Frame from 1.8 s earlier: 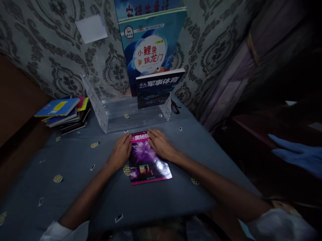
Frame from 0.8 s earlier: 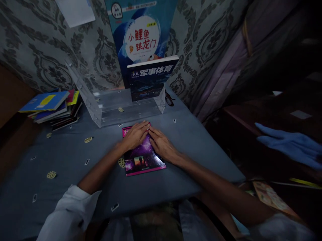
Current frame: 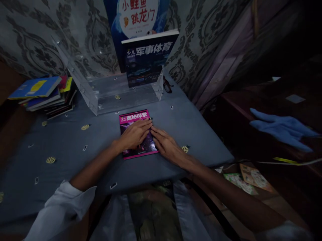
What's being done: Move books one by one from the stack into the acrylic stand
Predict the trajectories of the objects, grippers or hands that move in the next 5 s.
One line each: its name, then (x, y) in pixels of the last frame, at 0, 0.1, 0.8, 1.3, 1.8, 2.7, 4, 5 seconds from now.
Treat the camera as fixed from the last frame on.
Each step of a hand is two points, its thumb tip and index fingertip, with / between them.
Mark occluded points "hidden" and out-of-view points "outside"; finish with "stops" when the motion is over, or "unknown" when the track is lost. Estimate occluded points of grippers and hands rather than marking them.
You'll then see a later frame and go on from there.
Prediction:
left hand: (149, 131)/(154, 125) (149, 134)/(155, 128) (152, 156)/(159, 145) (151, 142)/(156, 133) (147, 148)/(155, 140) (121, 116)/(124, 112) (136, 152)/(146, 143) (127, 117)/(126, 110)
right hand: (153, 139)/(145, 131) (154, 143)/(146, 133) (160, 157)/(150, 149) (158, 141)/(147, 137) (159, 150)/(150, 144) (138, 123)/(134, 118) (135, 117)/(131, 112) (140, 114)/(136, 107)

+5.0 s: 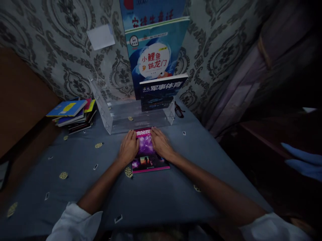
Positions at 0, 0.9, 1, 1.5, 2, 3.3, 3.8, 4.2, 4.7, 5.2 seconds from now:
magenta book with purple starburst cover: (148, 149) (148, 149) (148, 146) (153, 142) (165, 81) (158, 91) stops
left hand: (138, 139)/(138, 131) (131, 131)/(133, 129) (130, 128)/(132, 124) (141, 144)/(137, 127) (142, 86)/(141, 76) (141, 91)/(140, 93) (141, 92)/(140, 96) (141, 93)/(141, 96) (142, 94)/(143, 97) (142, 95)/(143, 99)
right hand: (151, 137)/(147, 129) (155, 136)/(154, 131) (159, 130)/(153, 129) (167, 147)/(163, 138) (179, 84)/(175, 77) (174, 88)/(171, 91) (175, 87)/(172, 94) (175, 88)/(173, 95) (175, 90)/(172, 95) (175, 91)/(171, 96)

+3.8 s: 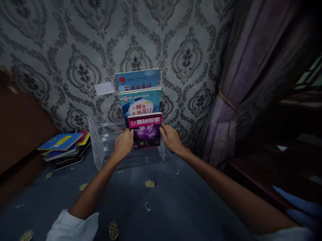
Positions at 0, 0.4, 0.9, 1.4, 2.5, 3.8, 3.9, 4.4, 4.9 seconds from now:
left hand: (132, 131)/(131, 133) (132, 131)/(132, 133) (132, 132)/(133, 135) (132, 133)/(134, 136) (133, 134)/(132, 132) (99, 170)/(104, 164) (86, 155)/(91, 150) (74, 146)/(70, 144) (66, 149)/(67, 143)

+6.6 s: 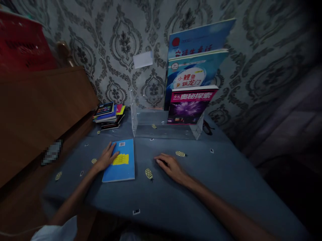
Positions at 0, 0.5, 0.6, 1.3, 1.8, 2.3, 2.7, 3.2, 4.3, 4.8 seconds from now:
blue book with yellow heart cover: (120, 159) (137, 163) (144, 163) (179, 164) (176, 163) stops
left hand: (117, 152)/(115, 143) (133, 155)/(131, 146) (141, 156)/(137, 146) (167, 155)/(164, 144) (161, 150)/(164, 144) (167, 150)/(171, 145) (177, 150)/(182, 145) (181, 149)/(187, 145) (183, 154)/(190, 151) (184, 160)/(190, 156)
right hand: (157, 160)/(152, 160) (163, 156)/(158, 151) (163, 156)/(158, 150) (181, 152)/(177, 146) (182, 151)/(177, 145) (184, 151)/(180, 143) (187, 150)/(188, 138) (188, 150)/(187, 137) (191, 152)/(186, 144) (193, 157)/(186, 149)

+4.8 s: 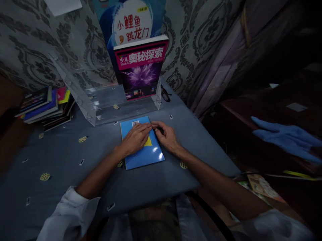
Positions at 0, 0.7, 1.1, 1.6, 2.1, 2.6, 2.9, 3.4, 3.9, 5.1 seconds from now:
left hand: (148, 134)/(153, 128) (153, 150)/(159, 143) (157, 166)/(165, 159) (155, 167)/(162, 159) (142, 136)/(146, 130) (120, 130)/(125, 123) (117, 134)/(125, 125) (116, 144)/(126, 135) (118, 162)/(129, 152) (136, 177)/(147, 168)
right hand: (155, 129)/(148, 123) (162, 144)/(153, 139) (169, 161)/(158, 153) (167, 163)/(155, 154) (149, 134)/(142, 128) (138, 125)/(134, 121) (127, 131)/(121, 126) (129, 141)/(121, 136) (134, 160)/(125, 154) (162, 178)/(147, 170)

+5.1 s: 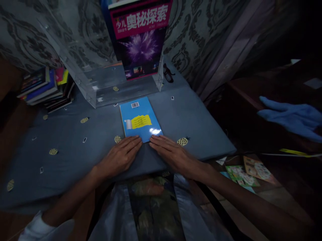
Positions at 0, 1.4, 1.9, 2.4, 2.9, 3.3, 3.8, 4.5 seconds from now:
blue book with yellow heart cover: (140, 120) (141, 140) (139, 135) (135, 108) (139, 120) stops
left hand: (135, 152)/(145, 143) (129, 127)/(133, 117) (121, 120)/(130, 121) (119, 117)/(118, 107) (122, 119)/(124, 113) (122, 112)/(124, 105) (128, 108)/(132, 102) (143, 102)/(148, 97)
right hand: (160, 153)/(145, 145) (163, 171)/(153, 156) (156, 142)/(152, 132) (146, 108)/(148, 112) (148, 115)/(144, 109) (144, 109)/(141, 103) (147, 107)/(142, 102) (150, 101)/(149, 91)

